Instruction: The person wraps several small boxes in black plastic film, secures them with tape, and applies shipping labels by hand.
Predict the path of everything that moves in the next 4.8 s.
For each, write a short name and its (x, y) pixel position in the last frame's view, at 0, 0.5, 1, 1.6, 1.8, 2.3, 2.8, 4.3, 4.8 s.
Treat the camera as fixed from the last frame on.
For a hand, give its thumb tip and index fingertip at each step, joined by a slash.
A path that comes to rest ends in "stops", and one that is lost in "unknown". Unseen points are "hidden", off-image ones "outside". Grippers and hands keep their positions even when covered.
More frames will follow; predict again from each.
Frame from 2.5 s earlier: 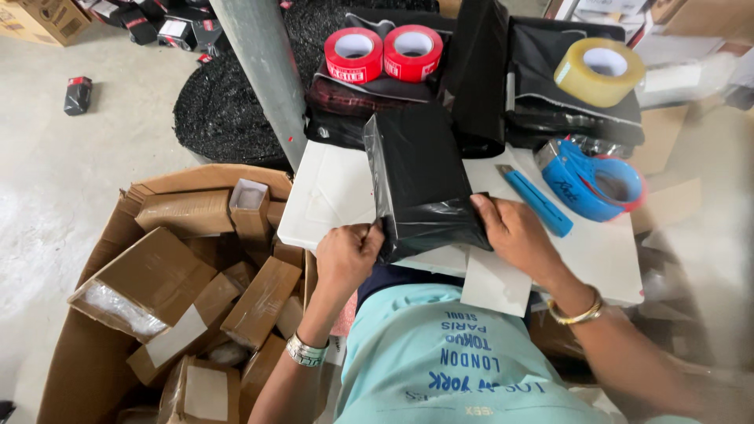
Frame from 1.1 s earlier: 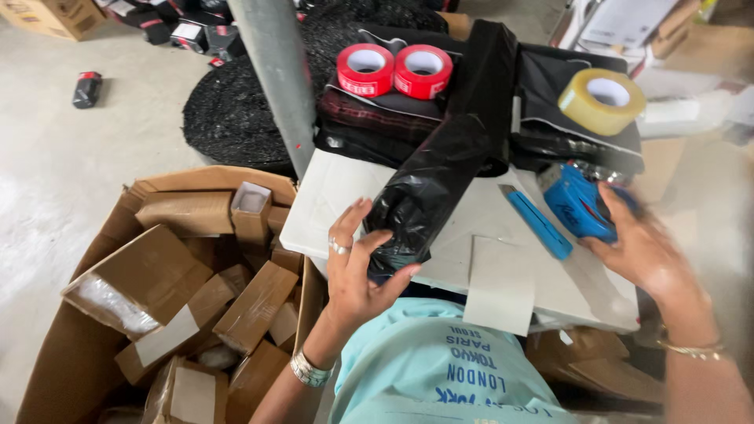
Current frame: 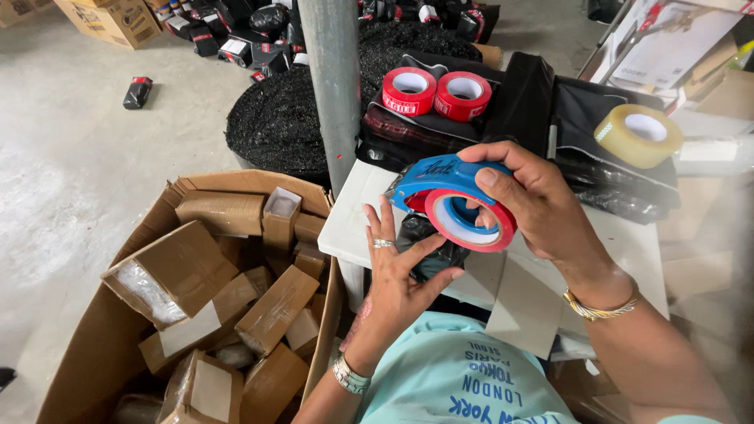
black plastic-wrapped box: (434, 245) (441, 232) (444, 198) (426, 201) (411, 191) (396, 227) (394, 231) (451, 182) (448, 169)
blue tape dispenser with red tape: (457, 203) (463, 213) (538, 296) (505, 274) (490, 235) (448, 188) (436, 198) (534, 264) (611, 216)
left hand: (460, 274)/(443, 235) (460, 269)/(445, 232) (425, 237)/(392, 203) (357, 212)/(369, 208) (345, 211)/(380, 224) (395, 276)/(394, 257) (410, 265)/(398, 234) (431, 257)/(458, 229) (429, 230)/(383, 177)
right hand: (482, 173)/(463, 159) (482, 187)/(464, 174) (583, 324)/(572, 290) (530, 287)/(524, 260) (520, 234)/(507, 211) (455, 155)/(435, 144) (432, 170)/(413, 156) (532, 281)/(521, 255) (596, 263)/(593, 221)

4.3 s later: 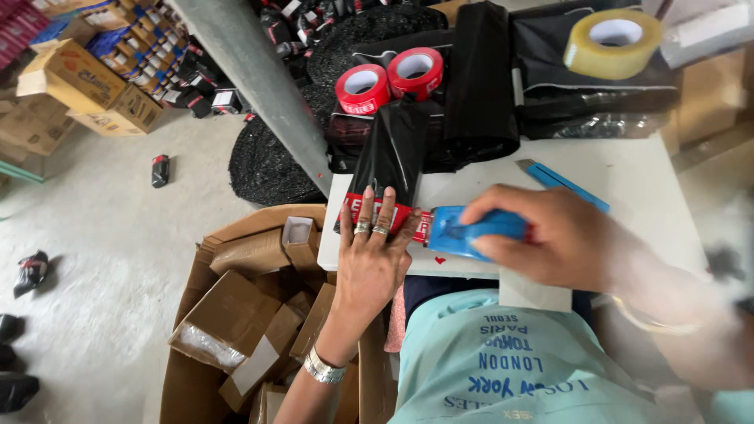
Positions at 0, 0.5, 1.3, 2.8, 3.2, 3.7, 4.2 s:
black plastic-wrapped box: (386, 171) (374, 162) (410, 202) stops
blue tape dispenser with red tape: (474, 233) (558, 146) (601, 154) stops
white shipping label: (535, 290) (535, 290) (535, 290) (453, 223) (474, 228) (454, 185) (413, 163)
white label backing paper: hidden hidden hidden hidden hidden (502, 222) (453, 190)
left hand: (401, 247)/(415, 211) (387, 222)/(323, 189) (382, 172)/(342, 139) (455, 198)/(447, 187) (485, 229)/(485, 212) (407, 190)/(424, 192) (370, 160)/(376, 152)
right hand: (482, 248)/(469, 223) (562, 200)/(544, 158) (552, 281)/(505, 255) (516, 217)/(513, 217) (499, 223)/(498, 218) (538, 186)/(534, 191) (483, 174)/(475, 163)

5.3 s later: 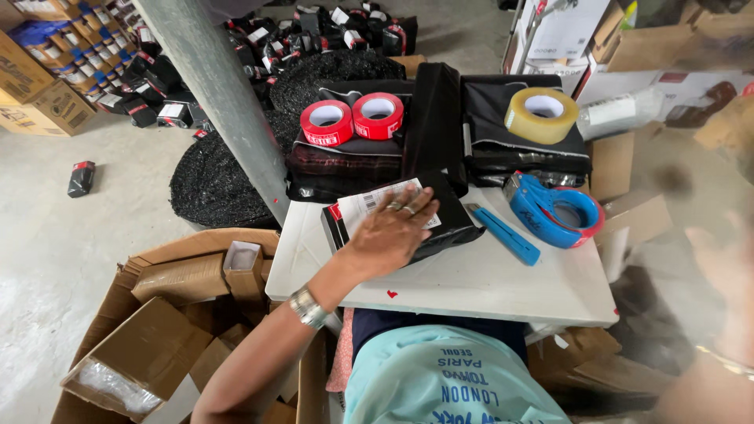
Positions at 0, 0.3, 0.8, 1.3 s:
black plastic-wrapped box: (403, 224) (403, 224) (403, 224) (395, 249)
white shipping label: (379, 207) (390, 224) (390, 224) (394, 256)
left hand: (429, 231)/(434, 198) (442, 221)/(443, 180) (394, 216)/(383, 183) (351, 241)/(308, 219)

